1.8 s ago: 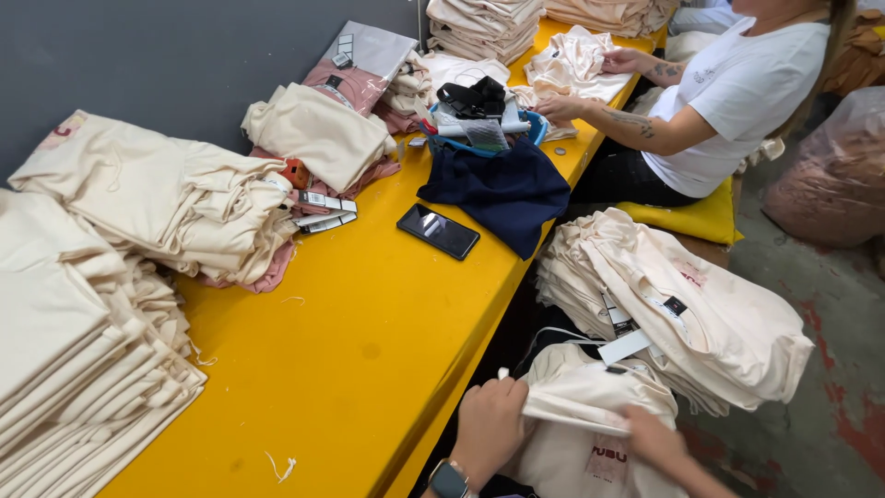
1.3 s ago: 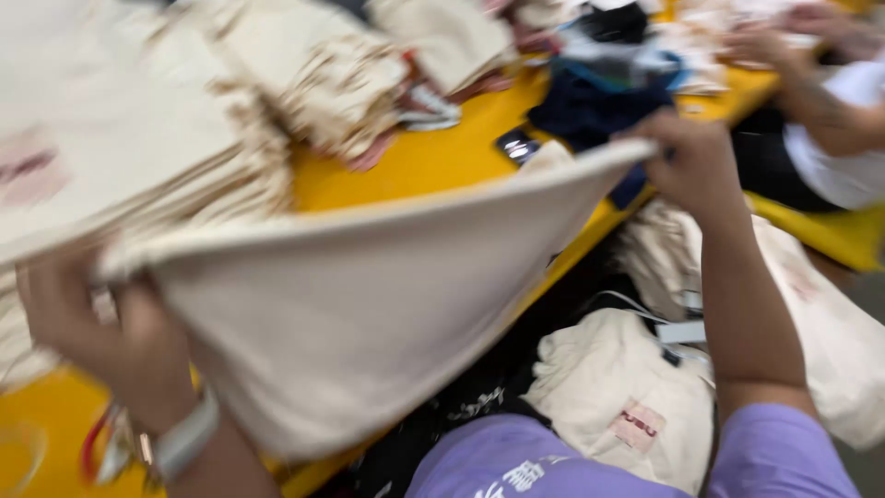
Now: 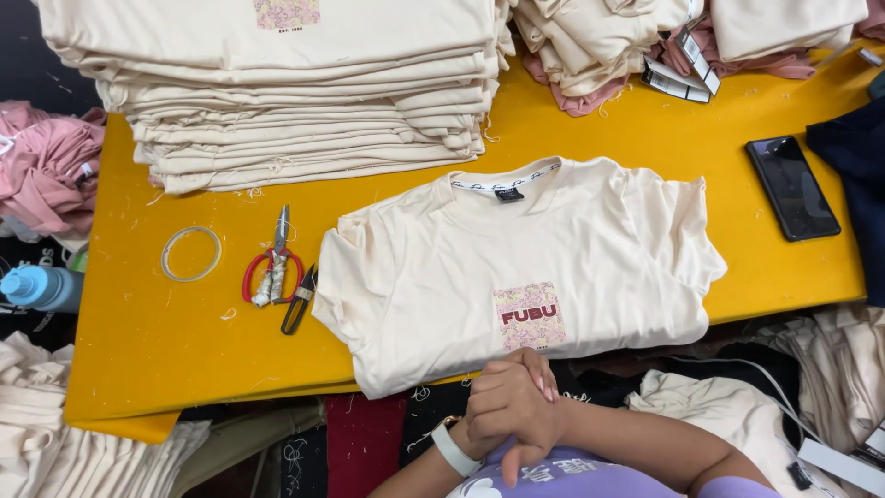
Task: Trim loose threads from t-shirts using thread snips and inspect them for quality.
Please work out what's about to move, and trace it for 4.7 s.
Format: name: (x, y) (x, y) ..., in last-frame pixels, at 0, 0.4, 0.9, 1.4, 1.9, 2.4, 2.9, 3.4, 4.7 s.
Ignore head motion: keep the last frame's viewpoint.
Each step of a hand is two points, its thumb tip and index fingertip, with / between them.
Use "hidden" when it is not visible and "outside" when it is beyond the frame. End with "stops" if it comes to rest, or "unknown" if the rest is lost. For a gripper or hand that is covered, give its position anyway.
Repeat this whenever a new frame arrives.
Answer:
cream FUBU t-shirt: (514, 270) (514, 270) (514, 270) (514, 270) (533, 266) (525, 266) (534, 264) stops
black thread snips: (299, 300) (299, 300) (299, 300) (299, 300) (299, 300) (299, 300) (304, 293) (256, 279) (372, 253)
left hand: (533, 406)/(555, 380) (525, 376)/(474, 296) (504, 364)/(503, 341) (455, 355)/(452, 335) (380, 303)/(369, 275) (377, 303)/(366, 275) (309, 306)/(300, 290) (240, 294)/(250, 284) (381, 272)/(368, 251)
right hand: (510, 478)/(477, 428) (537, 402)/(473, 408) (498, 338)/(526, 398) (459, 341)/(484, 396) (367, 202)/(364, 195) (368, 195)/(373, 198) (389, 187)/(392, 188) (386, 239)/(388, 232) (439, 227)/(437, 226)

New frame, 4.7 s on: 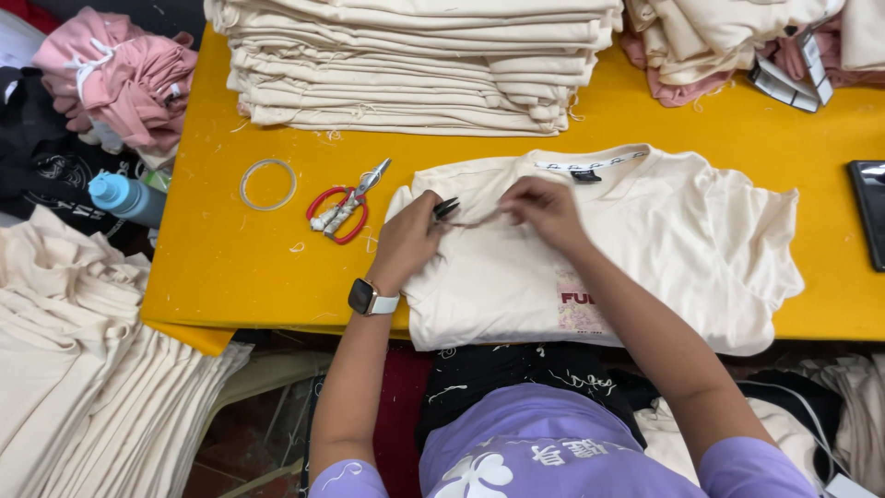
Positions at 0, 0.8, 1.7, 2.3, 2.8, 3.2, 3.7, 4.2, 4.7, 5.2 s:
cream FUBU t-shirt: (602, 249) (606, 253) (592, 251) (599, 259) (598, 258) (594, 253) (585, 251) (583, 246) (585, 250) (592, 249)
black thread snips: (442, 210) (415, 163) (398, 202) (442, 251) (453, 223) (502, 271) (538, 279) (471, 249) (490, 260) (474, 255)
left hand: (449, 230)/(441, 207) (428, 173)/(421, 165) (421, 211)/(408, 202) (458, 262)/(444, 242) (472, 232)/(451, 221) (520, 280)/(509, 261) (550, 306)/(533, 275) (497, 254)/(494, 247) (493, 263)/(498, 248) (492, 250)/(489, 239)
right hand: (513, 195)/(512, 194) (467, 188)/(465, 173) (730, 230)/(711, 218) (560, 340)/(554, 316) (550, 363)/(549, 331) (704, 316)/(706, 315) (676, 282)/(688, 280) (724, 269)/(712, 251) (729, 264)/(717, 258) (688, 292)/(695, 270)

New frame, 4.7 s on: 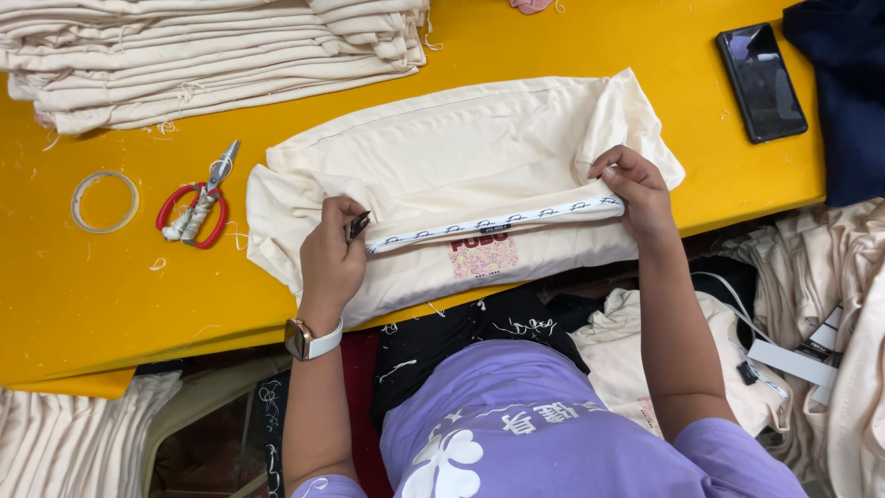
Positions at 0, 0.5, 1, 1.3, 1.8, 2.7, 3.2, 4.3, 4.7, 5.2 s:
black thread snips: (355, 227) (334, 226) (415, 219) (528, 241) (518, 222) (511, 209) (523, 226) (487, 230) (479, 225) (493, 245)
left hand: (358, 230)/(357, 212) (350, 216)/(343, 205) (424, 217)/(421, 197) (515, 227)/(530, 216) (499, 230)/(523, 211) (524, 220)/(504, 192) (526, 231)/(518, 220) (519, 241)/(512, 230) (511, 232)/(501, 222) (511, 232)/(515, 228)
right hand: (608, 171)/(597, 168) (568, 210)/(570, 186) (546, 219)/(552, 207) (537, 231)/(544, 223) (538, 237)/(543, 231) (541, 239)/(544, 233) (538, 240)/(540, 234) (535, 247)/(544, 216) (533, 240)/(542, 236) (529, 248)/(539, 243)

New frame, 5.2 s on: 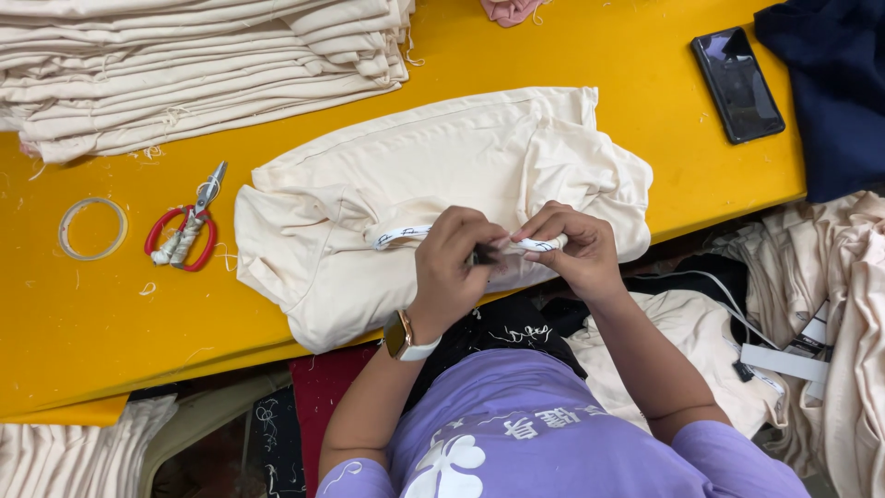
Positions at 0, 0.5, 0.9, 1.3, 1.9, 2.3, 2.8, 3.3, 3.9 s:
black thread snips: (483, 253) (484, 247) (483, 257) (480, 261) (472, 259) (472, 253) (479, 261) (471, 257) (464, 252)
left hand: (500, 240)/(503, 236) (499, 252)/(504, 238) (507, 254)/(498, 251) (508, 256)/(500, 261) (507, 259)/(496, 255) (508, 258)/(493, 244) (497, 246)/(496, 248) (511, 260)/(504, 250) (500, 248)/(499, 255)
right hand: (518, 255)/(529, 249) (517, 252)/(521, 251) (522, 261)/(525, 248) (522, 265)/(521, 264) (522, 264)/(521, 244) (519, 253)/(520, 240) (524, 258)/(525, 259) (520, 261)/(536, 239) (521, 253)/(514, 261)

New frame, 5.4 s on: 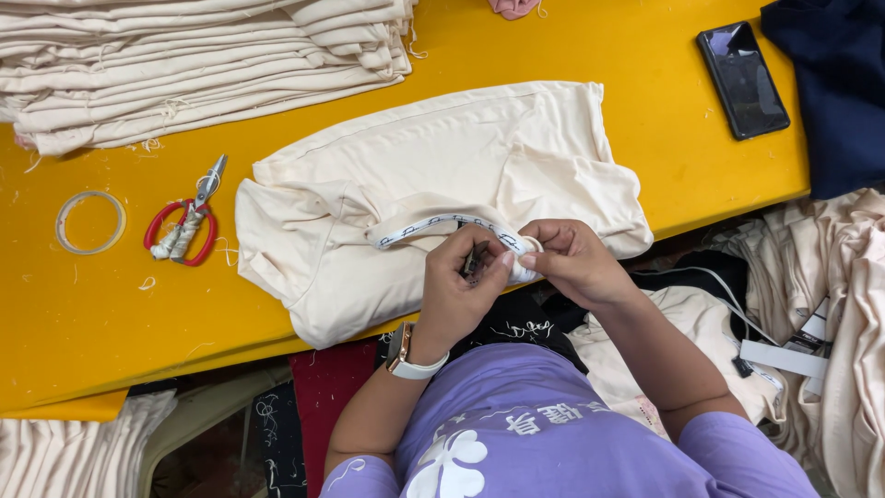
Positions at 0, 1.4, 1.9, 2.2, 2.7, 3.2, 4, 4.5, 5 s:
black thread snips: (472, 261) (470, 236) (463, 217) (471, 123) (472, 103) (489, 74) (498, 102) (504, 103) (505, 106)
left hand: (509, 252)/(500, 254) (495, 223)/(486, 244) (502, 225)/(485, 221) (495, 139)/(466, 127) (476, 117)/(463, 105) (487, 36)/(514, 70) (513, 105)/(511, 98) (509, 110)/(510, 105) (506, 113)/(512, 106)
right hand: (520, 259)/(516, 253) (520, 247)/(510, 247) (535, 224)/(524, 209) (538, 144)/(558, 108) (516, 130)/(507, 117) (500, 142)/(497, 122) (518, 114)/(517, 106) stops

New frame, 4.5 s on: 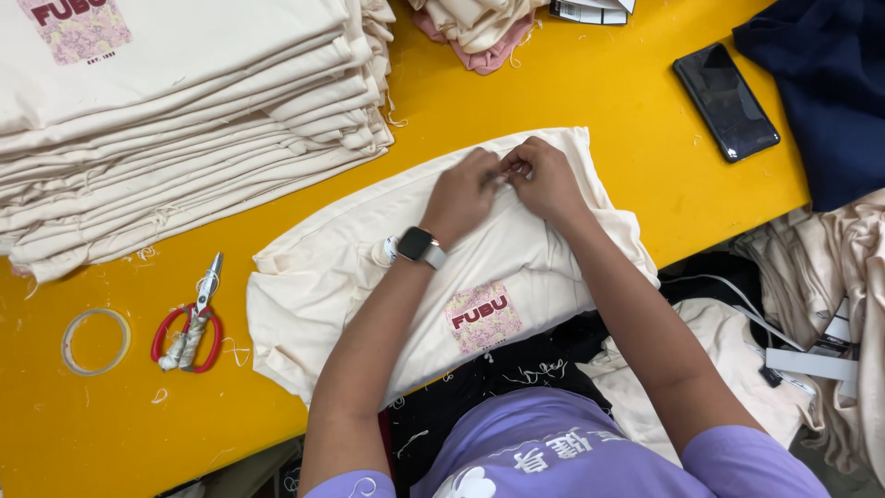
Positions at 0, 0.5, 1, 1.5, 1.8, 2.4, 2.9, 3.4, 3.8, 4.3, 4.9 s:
cream FUBU t-shirt: (454, 266) (454, 264) (452, 270) (448, 276) (453, 276) (457, 269) (459, 266) (449, 271) (449, 287) (445, 294) (442, 308)
black thread snips: (491, 176) (492, 181) (438, 157) (469, 173) (466, 171) (469, 164) (470, 163) (462, 164) (471, 231) (467, 318) (441, 331)
left hand: (497, 182)/(496, 177) (494, 186)/(499, 180) (457, 146)/(458, 159) (485, 181)/(470, 177) (477, 178)/(467, 169) (476, 169)/(466, 169) (491, 175)/(483, 163) (476, 174)/(474, 165) (502, 238)/(498, 230) (497, 326)/(504, 328) (490, 329)/(478, 317)
right hand: (508, 176)/(505, 169) (504, 181)/(501, 171) (502, 182)/(505, 150) (492, 164)/(495, 163) (489, 177)/(492, 178) (503, 171)/(509, 170) (496, 176)/(498, 168) (489, 172)/(492, 173) (513, 230)/(515, 223) (538, 300)/(526, 309) (506, 334)/(503, 321)

